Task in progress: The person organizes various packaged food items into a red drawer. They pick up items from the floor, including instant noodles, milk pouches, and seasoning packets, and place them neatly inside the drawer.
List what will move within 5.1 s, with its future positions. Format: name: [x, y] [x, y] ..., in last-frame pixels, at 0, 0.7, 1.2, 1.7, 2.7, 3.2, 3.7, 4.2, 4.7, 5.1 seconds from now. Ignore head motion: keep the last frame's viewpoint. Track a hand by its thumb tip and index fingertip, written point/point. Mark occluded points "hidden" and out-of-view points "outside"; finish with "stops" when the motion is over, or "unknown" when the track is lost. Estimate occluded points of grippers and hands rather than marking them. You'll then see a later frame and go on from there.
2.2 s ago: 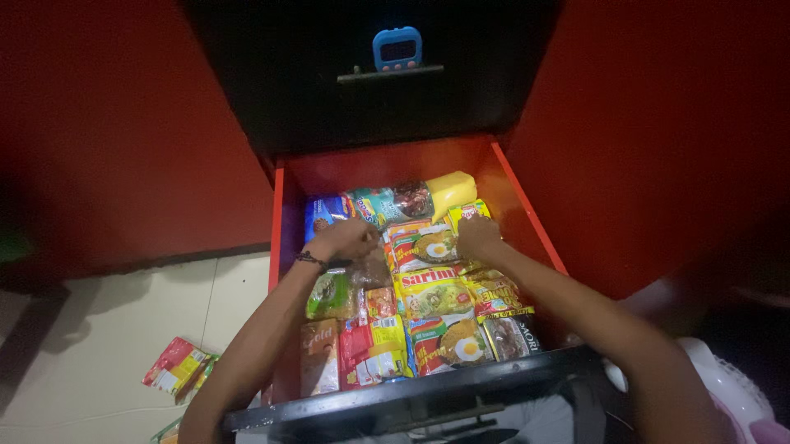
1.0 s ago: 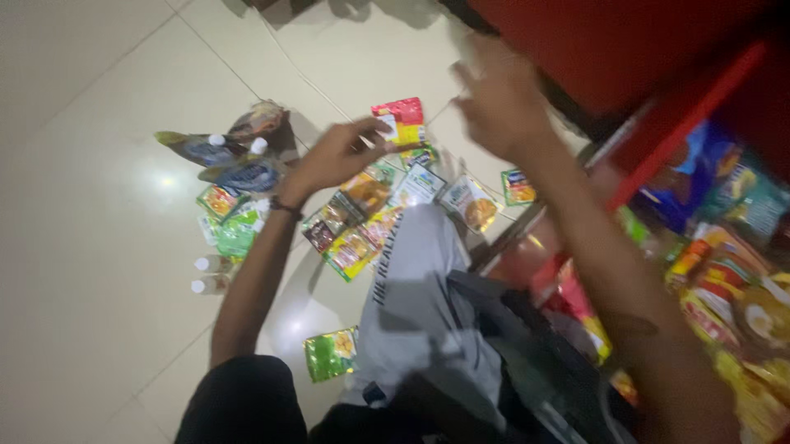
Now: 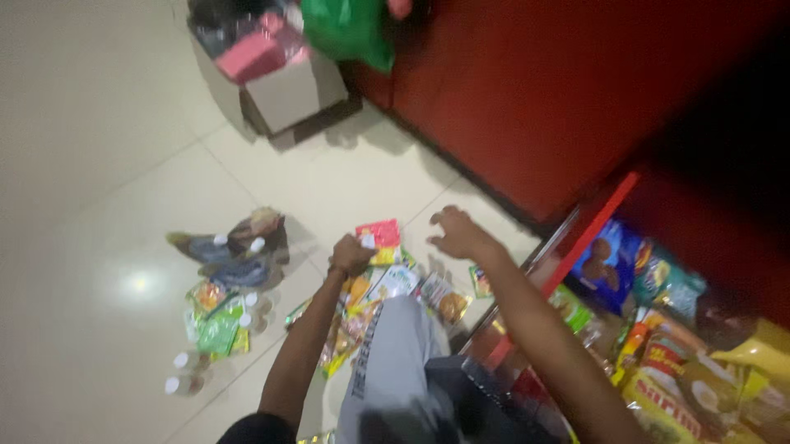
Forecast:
yellow and red So Yumie noodle packet: [380, 242] [382, 205] [736, 301] [731, 362] [778, 344] [787, 353] [769, 353] outside outside outside
left hand: [377, 250]/[359, 248] [368, 211]/[366, 199] [724, 285]/[710, 256] [738, 340]/[731, 369] outside/[762, 329] outside/[770, 327] [774, 314]/[759, 311] outside outside outside
right hand: [430, 242]/[434, 225] [481, 265]/[482, 240] [788, 403]/outside [744, 388]/[776, 359] outside/[766, 373] outside/[780, 389] outside outside outside outside

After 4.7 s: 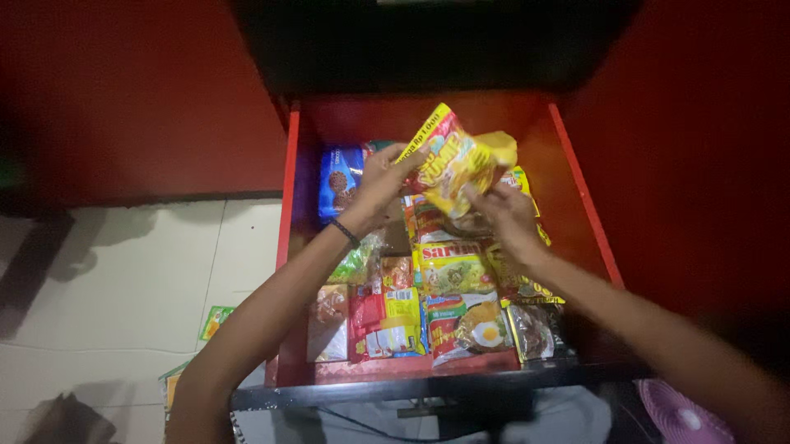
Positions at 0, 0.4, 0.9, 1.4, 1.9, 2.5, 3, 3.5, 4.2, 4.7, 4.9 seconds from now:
yellow and red So Yumie noodle packet: [452, 160] [455, 179] [500, 163] [461, 149] [428, 152] [463, 221] [408, 239] [399, 245] [399, 248] [401, 243] [401, 242]
left hand: [425, 151]/[428, 157] [444, 170]/[436, 175] [464, 184]/[464, 178] [452, 168]/[452, 155] [417, 139]/[420, 141] [420, 171]/[406, 166] [415, 175]/[403, 173] [387, 227]/[389, 208] [374, 228]/[359, 224] [376, 226]/[378, 214] [383, 233]/[386, 221]
right hand: [471, 191]/[464, 194] [486, 185]/[479, 185] [521, 152]/[522, 139] [509, 172]/[514, 149] [492, 181]/[498, 165] [462, 219]/[471, 212] [424, 238]/[445, 208] [414, 250]/[406, 228] [414, 261]/[414, 239] [404, 257]/[401, 227] [407, 260]/[405, 233]

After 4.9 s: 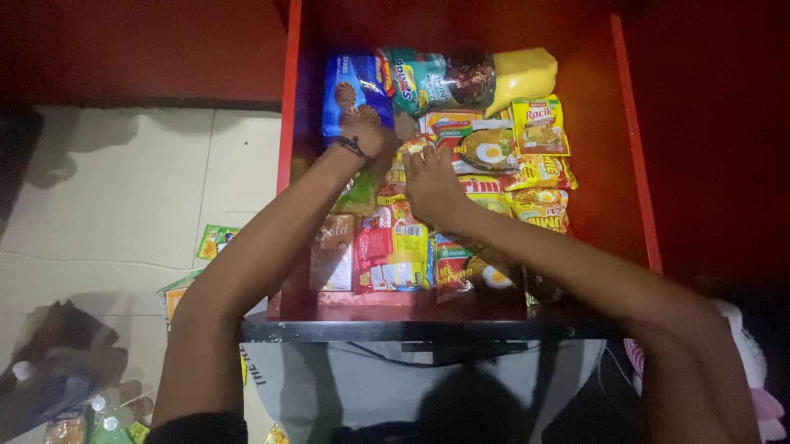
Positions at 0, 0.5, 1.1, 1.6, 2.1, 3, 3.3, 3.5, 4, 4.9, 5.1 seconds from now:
left hand: [386, 159]/[389, 146] [383, 197]/[384, 177] [396, 196]/[388, 171] [386, 181]/[378, 166] [408, 209]/[414, 198] [414, 227]/[401, 195] [414, 223]/[428, 175] [415, 232]/[428, 182] [411, 175]/[414, 169] [391, 186]/[396, 181] [390, 194]/[399, 191]
right hand: [411, 191]/[412, 160] [405, 207]/[408, 183] [417, 231]/[411, 198] [458, 162]/[465, 136] [481, 164]/[478, 134] [481, 170]/[480, 134] [483, 167]/[480, 136] [483, 170]/[485, 138] [480, 173]/[476, 133] [480, 181]/[467, 123] [479, 178]/[466, 123]

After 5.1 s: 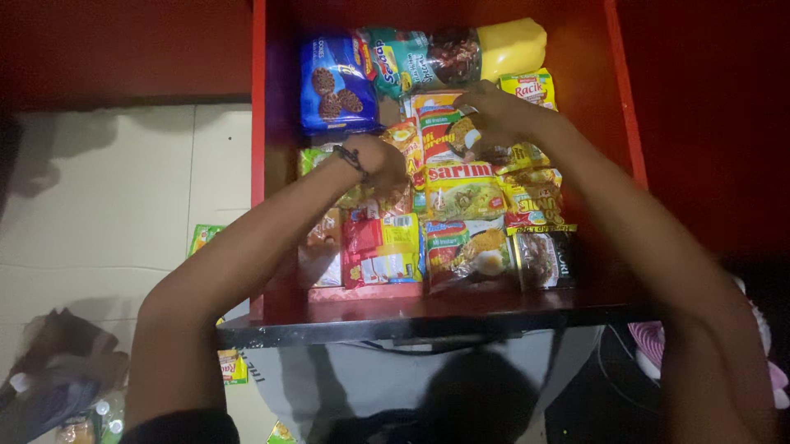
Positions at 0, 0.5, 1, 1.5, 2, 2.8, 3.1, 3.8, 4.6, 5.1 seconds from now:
yellow and red So Yumie noodle packet: [396, 154] [392, 155] [393, 151] [379, 158] [372, 151] stops
Frisian Flag condensed milk pouch: [47, 402] [47, 402] [47, 402] [47, 402] [47, 402] [47, 402] [47, 402] [47, 402] [47, 402] [82, 390]
left hand: [381, 183]/[390, 180] [374, 143]/[370, 144] [385, 142]/[392, 134] [441, 187]/[449, 130] [438, 192]/[446, 136] [431, 187]/[440, 147] [429, 188]/[439, 149] [433, 151]/[441, 125] [94, 352]/[64, 334] [41, 395]/[8, 398]
right hand: [470, 161]/[453, 105] [473, 160]/[454, 110] [469, 156]/[456, 112] [471, 145]/[453, 110] [471, 157]/[452, 92] [473, 122]/[461, 107] [474, 129]/[459, 114] [468, 133]/[477, 119] [141, 244]/[95, 238] [212, 229]/[200, 202]

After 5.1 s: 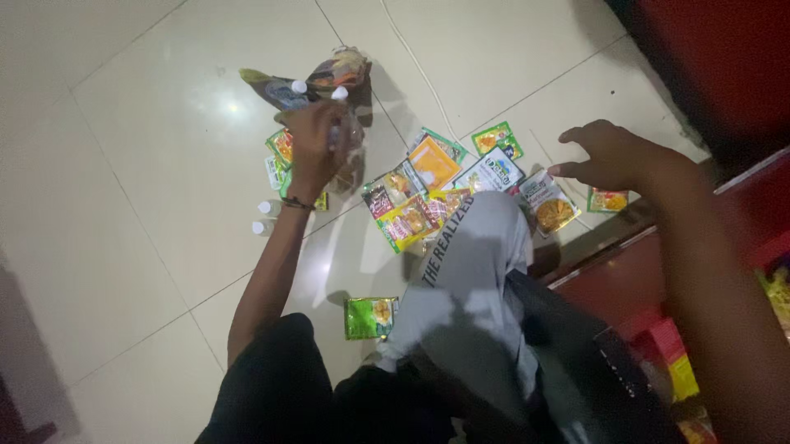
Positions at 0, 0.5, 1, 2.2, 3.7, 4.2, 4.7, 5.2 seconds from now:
Frisian Flag condensed milk pouch: [326, 126] [338, 123] [435, 120] [436, 108] outside outside outside outside
left hand: [347, 126]/[340, 106] [326, 131]/[328, 113] [437, 112]/[427, 105] [447, 134]/[443, 112] outside outside outside outside
right hand: [555, 174]/[569, 138] [549, 174]/[561, 138] [548, 181]/[561, 147] [543, 172]/[554, 143] outside outside outside outside

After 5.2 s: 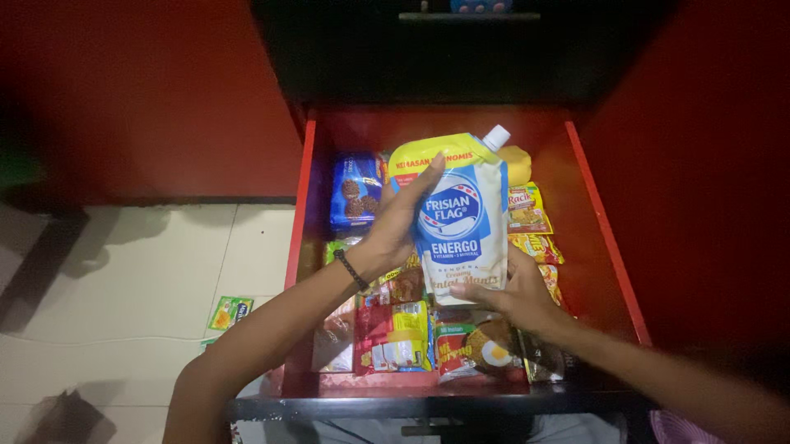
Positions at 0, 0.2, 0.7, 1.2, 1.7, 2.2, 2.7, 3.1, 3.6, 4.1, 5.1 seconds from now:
Frisian Flag condensed milk pouch: [453, 218] [454, 218] [471, 237] [453, 234] [445, 224] [446, 220] [451, 221] [482, 193] [488, 191] [475, 201] [473, 207]
left hand: [438, 163]/[452, 168] [440, 165]/[450, 166] [471, 194]/[475, 182] [461, 190]/[463, 191] [437, 170]/[444, 166] [402, 143]/[419, 171] [404, 151]/[430, 168] [422, 153]/[450, 170] [436, 167]/[459, 192] [444, 185]/[448, 206] [457, 198]/[453, 205]
right hand: [459, 291]/[461, 254] [458, 286]/[459, 252] [449, 308]/[449, 275] [465, 271]/[463, 242] [439, 303]/[433, 270] [447, 288]/[435, 278] [444, 280]/[437, 272] [464, 259]/[455, 248] [466, 256]/[455, 246] [459, 268]/[450, 254] [455, 272]/[447, 253]

